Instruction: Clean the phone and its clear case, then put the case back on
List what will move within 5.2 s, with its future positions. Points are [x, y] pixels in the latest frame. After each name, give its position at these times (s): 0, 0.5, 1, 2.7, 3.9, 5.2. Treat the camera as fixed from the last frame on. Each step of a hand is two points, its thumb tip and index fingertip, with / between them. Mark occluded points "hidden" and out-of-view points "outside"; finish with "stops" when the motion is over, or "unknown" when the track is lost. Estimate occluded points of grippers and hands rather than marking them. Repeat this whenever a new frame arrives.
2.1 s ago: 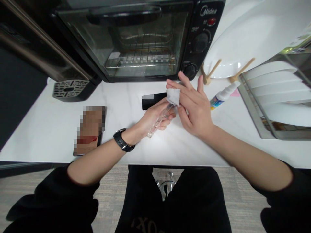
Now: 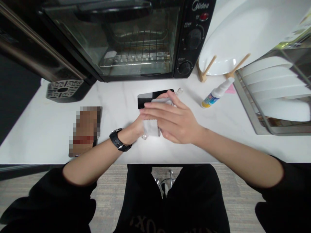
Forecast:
clear phone case: hidden [164, 114] [165, 111] [157, 128] [160, 130] [163, 132]
gray cleaning cloth: [153, 122] [153, 123] [163, 117] [155, 123] [159, 142] [165, 151]
right hand: [159, 125]/[144, 119] [161, 127]/[149, 124] [169, 118]/[153, 112] [133, 174]/[145, 131] [137, 191]/[150, 144] [146, 203]/[157, 154]

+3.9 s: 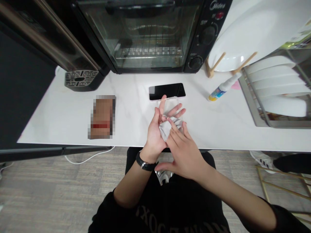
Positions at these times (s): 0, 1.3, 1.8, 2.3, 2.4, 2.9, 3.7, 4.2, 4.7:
gray cleaning cloth: [169, 128] [174, 136] [175, 107] [166, 119] [169, 127] [179, 125] [168, 135] [180, 114] [166, 128]
left hand: [158, 106]/[164, 97] [157, 106]/[165, 96] [161, 104]/[170, 95] [159, 106]/[166, 98] [158, 105]/[165, 96] [158, 104]/[166, 96] [159, 105]/[165, 96] [161, 104]/[171, 95] [159, 105]/[165, 97]
right hand: [151, 166]/[161, 130] [158, 177]/[166, 139] [164, 129]/[173, 102] [146, 155]/[158, 124] [148, 167]/[160, 131] [162, 153]/[176, 123] [153, 176]/[164, 135] [160, 137]/[177, 110] [150, 164]/[162, 127]

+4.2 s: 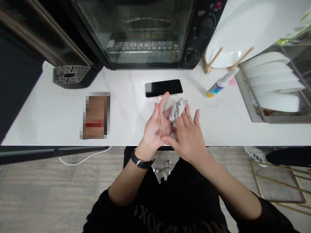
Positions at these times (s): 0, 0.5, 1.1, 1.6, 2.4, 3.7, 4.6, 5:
gray cleaning cloth: [177, 111] [164, 126] [177, 110] [164, 123] [173, 105] [170, 110] [168, 121] [159, 105]
right hand: [158, 135]/[174, 107] [147, 164]/[160, 124] [159, 132]/[175, 104] [147, 157]/[160, 118] [156, 125]/[173, 98] [155, 128]/[168, 99] [171, 141]/[165, 123] [146, 143]/[157, 107]

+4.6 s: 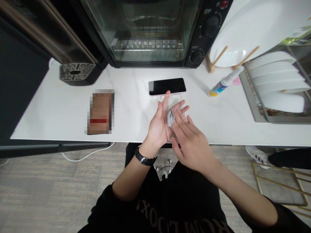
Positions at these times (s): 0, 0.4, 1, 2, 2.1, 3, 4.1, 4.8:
clear phone case: [173, 116] [171, 115] [172, 116] [197, 108] [198, 111] [202, 103] [183, 93] [170, 114]
gray cleaning cloth: [172, 118] [163, 102] [166, 101] [206, 106] stops
left hand: [161, 99]/[169, 92] [159, 100]/[169, 91] [157, 100]/[165, 90] [198, 129]/[212, 87] [198, 133]/[219, 96] [172, 95]/[171, 73] [186, 82]/[175, 92] [177, 76]/[167, 84]
right hand: [173, 138]/[168, 120] [150, 140]/[161, 104] [150, 132]/[163, 102] [219, 107]/[208, 102] [217, 103]/[200, 102] [201, 117]/[206, 111] [177, 104]/[181, 87] [186, 105]/[185, 94]

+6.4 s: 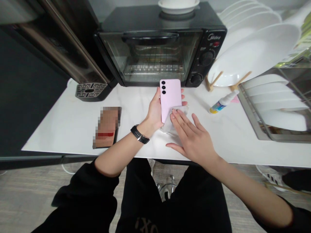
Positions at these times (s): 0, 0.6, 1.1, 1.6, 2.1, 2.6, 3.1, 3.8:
gray cleaning cloth: [174, 121] [179, 100] [171, 117] [181, 107] [177, 95] [180, 118] [188, 94] [174, 124]
pink smartphone: [171, 102] [179, 114] [171, 104] [176, 109] [177, 113] [172, 105] [178, 113] [175, 107]
left hand: [160, 86]/[181, 88] [174, 94]/[189, 96] [161, 90]/[181, 91] [168, 92]/[185, 92] [167, 94]/[184, 94] [161, 89]/[183, 88] [172, 94]/[186, 93] [164, 91]/[188, 96]
right hand: [166, 143]/[172, 115] [172, 116]/[181, 86] [163, 152]/[164, 115] [172, 134]/[183, 101] [166, 131]/[170, 94] [170, 158]/[174, 122] [173, 124]/[183, 91] [168, 162]/[168, 128]

